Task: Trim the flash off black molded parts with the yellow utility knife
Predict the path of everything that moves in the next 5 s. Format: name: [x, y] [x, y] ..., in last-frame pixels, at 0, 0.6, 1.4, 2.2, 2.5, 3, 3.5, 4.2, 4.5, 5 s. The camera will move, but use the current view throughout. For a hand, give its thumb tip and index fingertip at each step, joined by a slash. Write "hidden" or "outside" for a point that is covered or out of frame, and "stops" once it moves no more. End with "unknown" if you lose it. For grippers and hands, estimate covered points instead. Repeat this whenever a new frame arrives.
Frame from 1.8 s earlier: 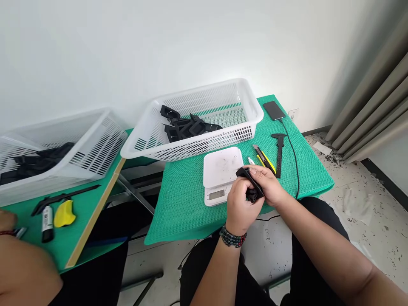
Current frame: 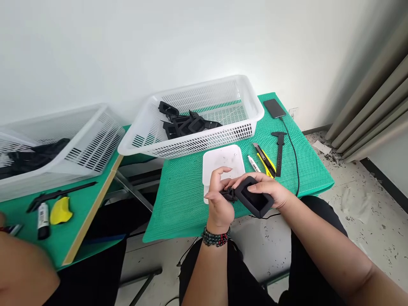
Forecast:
black rectangular molded part: [254, 197] [264, 178] [259, 177] [258, 190] [257, 189] [260, 174] [246, 195] [228, 216] [240, 205] [264, 172]
black rubber flash scrap: [228, 195] [234, 181] [219, 183] [252, 179] [256, 178] [272, 182] [259, 206] [266, 199] [269, 196] [273, 191]
left hand: [202, 195]/[232, 172] [237, 179]/[234, 186] [229, 180]/[208, 175] [248, 186]/[253, 176] [256, 187]/[252, 167] [264, 193]/[270, 178] [252, 187]/[245, 164] [208, 174]/[227, 164] [233, 184]/[249, 167] [271, 191]/[263, 165]
right hand: [249, 189]/[236, 188] [261, 165]/[249, 164] [258, 155]/[246, 160] [247, 173]/[233, 164] [251, 166]/[234, 162] [268, 154]/[246, 159] [241, 177]/[233, 190] [213, 232]/[214, 224] [240, 195]/[229, 193] [273, 158]/[254, 167]

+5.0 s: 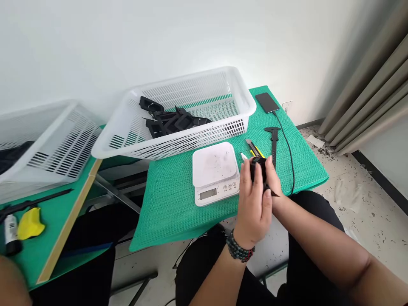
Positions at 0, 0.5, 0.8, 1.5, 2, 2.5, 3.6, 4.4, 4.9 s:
black rectangular molded part: [258, 171] [237, 188] [238, 193] [250, 181] [254, 176] [251, 165] [245, 176] [239, 176] [242, 164]
black rubber flash scrap: [268, 190] [267, 193] [266, 195] [265, 198] [265, 196] [260, 178] [258, 188] [248, 188] [235, 179]
left hand: [266, 191]/[256, 163] [239, 183]/[243, 168] [235, 183]/[242, 173] [246, 186]/[245, 167] [278, 197]/[268, 169] [256, 175]/[258, 175] [258, 183]/[252, 162] [248, 183]/[230, 153] [237, 170]/[225, 150]
right hand: [267, 156]/[247, 165] [240, 172]/[234, 182] [240, 172]/[234, 184] [251, 160]/[244, 174] [268, 182]/[265, 169] [263, 149]/[256, 145] [247, 152]/[242, 170] [237, 153]/[234, 168] [242, 157]/[243, 157]

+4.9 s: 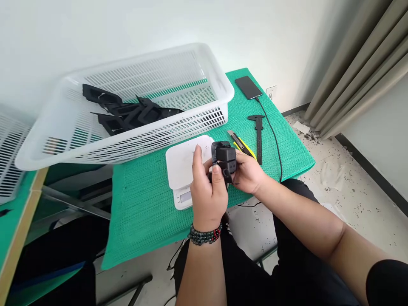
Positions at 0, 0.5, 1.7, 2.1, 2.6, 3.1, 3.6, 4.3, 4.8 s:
black rectangular molded part: [224, 159] [230, 161] [216, 176] [230, 164] [228, 175] [226, 187] [228, 175] [218, 177] [222, 174]
black rubber flash scrap: [216, 177] [211, 178] hidden hidden hidden hidden hidden [205, 168] [207, 174]
left hand: [217, 166]/[201, 145] [216, 166]/[214, 162] [206, 179]/[191, 152] [221, 173]/[215, 152] [197, 181]/[191, 158] [213, 171]/[213, 146] [232, 177]/[226, 147] [203, 167]/[202, 163] [215, 165]/[210, 166]
right hand: [223, 151]/[224, 151] [232, 140]/[227, 151] [220, 161]/[229, 179] [240, 144]/[241, 163] [198, 175]/[211, 193] [212, 163]/[215, 184] [227, 155]/[226, 185] [207, 174]/[214, 183] [216, 164]/[215, 178]

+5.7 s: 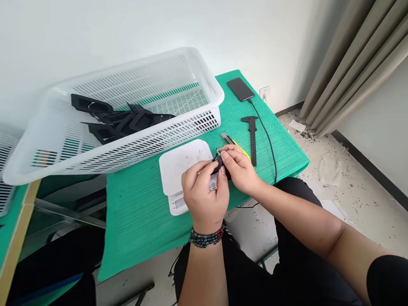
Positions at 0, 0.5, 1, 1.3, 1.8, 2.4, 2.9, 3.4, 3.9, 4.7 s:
black rectangular molded part: [222, 165] [224, 156] [224, 154] [215, 174] [214, 177] [215, 177] [212, 178] [213, 179] [218, 182] [224, 164]
black rubber flash scrap: [215, 168] [225, 172] [211, 176] [201, 179] [204, 169] [203, 169] [200, 170] [201, 173] [202, 176] [217, 177]
left hand: [221, 169]/[220, 163] [228, 171]/[230, 164] [227, 171]/[230, 166] [205, 169]/[206, 165] [202, 172]/[204, 168] [203, 170]/[200, 171] [200, 170]/[197, 172] [198, 176]/[195, 173] [201, 177]/[199, 176] [216, 173]/[214, 171]
right hand: [219, 152]/[220, 167] [224, 148]/[222, 159] [225, 144]/[221, 156] [208, 164]/[211, 179] [203, 173]/[210, 183] [200, 180]/[213, 186] [201, 184]/[213, 188] [198, 180]/[212, 185] [208, 171]/[209, 183] [226, 141]/[221, 156]

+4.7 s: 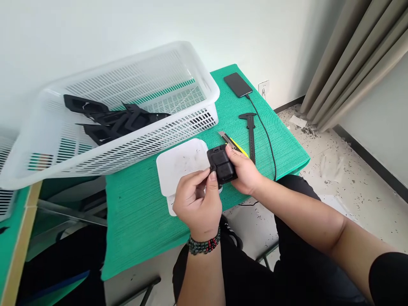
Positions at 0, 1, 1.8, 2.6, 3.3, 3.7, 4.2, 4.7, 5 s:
black rectangular molded part: [222, 163] [229, 156] [231, 155] [219, 155] [208, 185] [207, 190] [208, 188] [218, 171] [226, 162]
black rubber flash scrap: [215, 177] [227, 178] [245, 171] [217, 174] [189, 186] [195, 179] [197, 188] [209, 193] [222, 185]
left hand: [214, 173]/[211, 171] [222, 172]/[222, 170] [239, 174]/[243, 173] [217, 173]/[217, 169] [193, 173]/[193, 175] [188, 175]/[188, 180] [194, 174]/[189, 183] [206, 169]/[201, 181] [217, 174]/[214, 183]
right hand: [223, 140]/[218, 155] [234, 135]/[226, 147] [239, 134]/[230, 149] [215, 147]/[220, 162] [195, 185]/[215, 192] [190, 193]/[215, 197] [196, 186]/[215, 195] [219, 153]/[218, 171] [229, 139]/[225, 153]

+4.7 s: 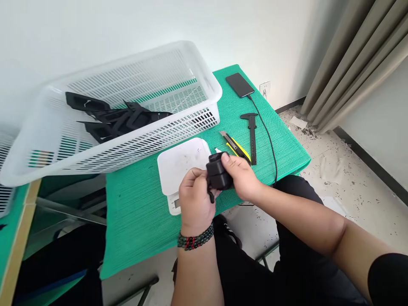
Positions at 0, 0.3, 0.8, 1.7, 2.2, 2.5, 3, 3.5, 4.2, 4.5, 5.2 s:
black rectangular molded part: [219, 171] [228, 162] [223, 159] [209, 197] [219, 184] [232, 162] [234, 154] [232, 152] [211, 181] [209, 187] [219, 170]
black rubber flash scrap: [210, 192] [223, 185] [222, 185] [193, 187] [202, 178] [214, 184] [227, 179] [229, 181] [192, 189] [188, 191] [216, 195]
left hand: [208, 169]/[202, 180] [219, 173]/[215, 182] [227, 175]/[228, 178] [183, 174]/[178, 176] [192, 170]/[199, 184] [216, 172]/[219, 188] [237, 173]/[228, 173] [235, 175]/[234, 174] [200, 177]/[199, 182] [194, 177]/[195, 185] [211, 176]/[213, 187]
right hand: [221, 153]/[219, 171] [231, 138]/[227, 152] [221, 146]/[227, 163] [190, 203]/[219, 203] [211, 166]/[218, 182] [227, 139]/[227, 153] [236, 133]/[233, 145] [234, 136]/[231, 150] [201, 177]/[222, 188] [198, 184]/[223, 191] [220, 153]/[222, 174]

